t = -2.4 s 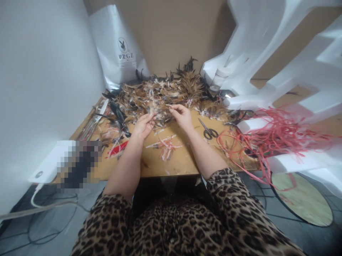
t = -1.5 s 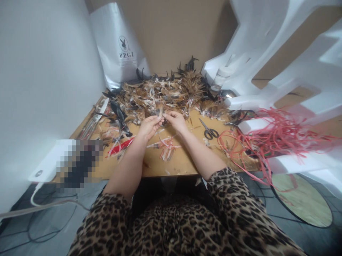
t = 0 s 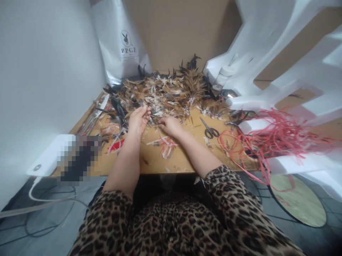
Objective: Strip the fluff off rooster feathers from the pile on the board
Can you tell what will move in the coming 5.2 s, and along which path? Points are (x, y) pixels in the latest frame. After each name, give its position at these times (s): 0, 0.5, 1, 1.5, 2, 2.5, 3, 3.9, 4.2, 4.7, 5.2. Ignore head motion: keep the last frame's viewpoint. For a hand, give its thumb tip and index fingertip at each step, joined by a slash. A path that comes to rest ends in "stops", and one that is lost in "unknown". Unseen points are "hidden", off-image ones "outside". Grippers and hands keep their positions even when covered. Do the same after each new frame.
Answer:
bunch of brown rooster feathers: (145, 102) (157, 109) (162, 112) (163, 113) (161, 111) (135, 100) (138, 102) (161, 111) (158, 107) (160, 108) (161, 109)
left hand: (147, 107)/(147, 107) (156, 112)/(155, 112) (163, 119)/(161, 120) (163, 120)/(161, 122) (163, 117)/(162, 119) (140, 104)/(140, 106) (144, 105)/(145, 106) (163, 117)/(161, 119) (160, 113)/(159, 115) (162, 114)/(161, 115) (162, 116)/(162, 116)
right hand: (161, 125)/(159, 124) (165, 117)/(165, 118) (166, 118)/(166, 119) (168, 114)/(167, 113) (162, 115)/(162, 115) (154, 126)/(156, 126) (157, 123)/(157, 125) (168, 119)/(168, 119) (170, 110)/(170, 111) (163, 113)/(165, 115) (165, 112)/(166, 113)

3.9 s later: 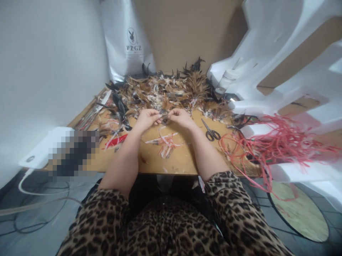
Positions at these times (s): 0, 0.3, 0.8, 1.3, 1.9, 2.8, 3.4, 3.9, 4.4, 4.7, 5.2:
bunch of brown rooster feathers: (162, 110) (160, 105) (161, 106) (162, 108) (162, 108) (160, 106) (164, 109) (162, 106) (155, 104) (159, 107) (162, 108)
left hand: (164, 116)/(162, 117) (161, 111)/(160, 113) (164, 113)/(163, 113) (164, 115)/(164, 115) (163, 115)/(163, 115) (160, 112)/(159, 113) (167, 117)/(167, 118) (163, 114)/(162, 116) (157, 109)/(156, 111) (160, 113)/(160, 113) (163, 116)/(164, 114)
right hand: (169, 118)/(169, 118) (171, 109)/(172, 110) (164, 111)/(167, 114) (166, 110)/(167, 112) (167, 110)/(166, 111) (179, 121)/(180, 123) (165, 112)/(168, 116) (166, 111)/(166, 112) (174, 119)/(170, 117) (173, 115)/(170, 116) (167, 114)/(164, 114)

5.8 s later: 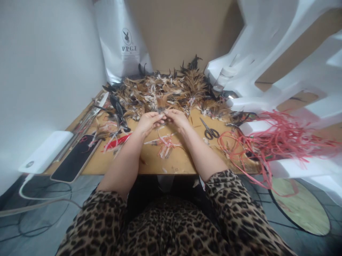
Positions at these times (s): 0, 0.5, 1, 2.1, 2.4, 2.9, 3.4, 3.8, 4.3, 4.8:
bunch of brown rooster feathers: (160, 108) (160, 109) (156, 108) (156, 109) (158, 111) (159, 111) (159, 108) (161, 111) (162, 112) (145, 102)
left hand: (164, 116)/(164, 117) (163, 117)/(163, 117) (157, 112)/(157, 114) (157, 113)/(157, 113) (161, 116)/(159, 117) (159, 116)/(157, 116) (161, 115)/(160, 115) (161, 117)/(161, 117) (164, 118)/(163, 119) (147, 108)/(147, 108)
right hand: (165, 112)/(166, 114) (163, 112)/(165, 114) (169, 119)/(169, 121) (171, 122)/(170, 124) (171, 117)/(170, 118) (169, 114)/(168, 116) (163, 112)/(167, 117) (166, 110)/(171, 116) (165, 112)/(169, 117) (165, 118)/(165, 120)

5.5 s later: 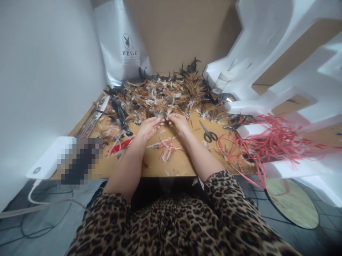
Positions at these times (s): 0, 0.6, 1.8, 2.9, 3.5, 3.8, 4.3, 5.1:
bunch of brown rooster feathers: (160, 113) (162, 113) (142, 103) (135, 104) (152, 110) stops
left hand: (161, 120)/(161, 119) (161, 120)/(162, 119) (148, 111)/(147, 113) (141, 109)/(140, 110) (156, 117)/(155, 118) stops
right hand: (168, 116)/(168, 117) (166, 117)/(165, 117) (165, 118)/(167, 120) (153, 122)/(153, 123) (156, 112)/(160, 114) (157, 111)/(161, 114) (157, 111)/(159, 114) (156, 115)/(160, 117)

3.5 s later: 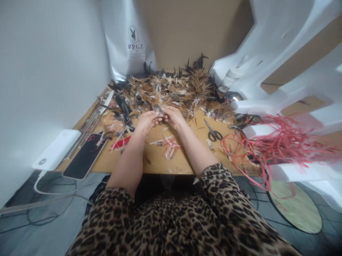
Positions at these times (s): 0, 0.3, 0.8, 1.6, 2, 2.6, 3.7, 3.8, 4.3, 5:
bunch of brown rooster feathers: (157, 106) (158, 106) (157, 106) (159, 107) (159, 107) (137, 99) (156, 105) (156, 105) (157, 105) (140, 99)
left hand: (161, 113)/(160, 114) (161, 113)/(161, 115) (160, 113)/(158, 114) (160, 115)/(159, 115) (162, 115)/(162, 116) (143, 104)/(142, 106) (159, 111)/(158, 112) (159, 111)/(158, 112) (158, 110)/(156, 112) (144, 104)/(143, 107)
right hand: (161, 108)/(164, 111) (162, 107)/(165, 111) (162, 108)/(164, 110) (161, 112)/(164, 113) (161, 111)/(165, 113) (154, 128)/(153, 127) (160, 110)/(162, 110) (159, 110)/(161, 111) (158, 111)/(158, 113) (154, 122)/(154, 123)

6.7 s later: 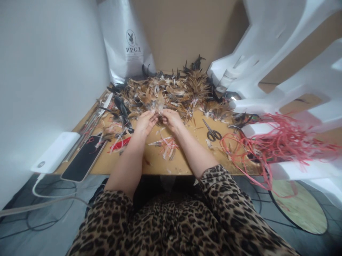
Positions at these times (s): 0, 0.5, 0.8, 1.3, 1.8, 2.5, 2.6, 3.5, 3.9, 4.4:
left hand: (155, 111)/(154, 111) (160, 114)/(160, 114) (160, 114)/(159, 115) (160, 115)/(160, 116) (159, 116)/(158, 115) (162, 115)/(161, 116) (162, 116)/(161, 117) (159, 113)/(158, 115) (159, 115)/(158, 116) (156, 112)/(156, 112)
right hand: (159, 111)/(161, 113) (161, 110)/(161, 112) (161, 109)/(163, 112) (160, 111)/(163, 114) (160, 111)/(164, 115) (161, 110)/(164, 114) (160, 111)/(164, 114) (158, 113)/(159, 112) (159, 117)/(158, 116) (172, 105)/(173, 106)

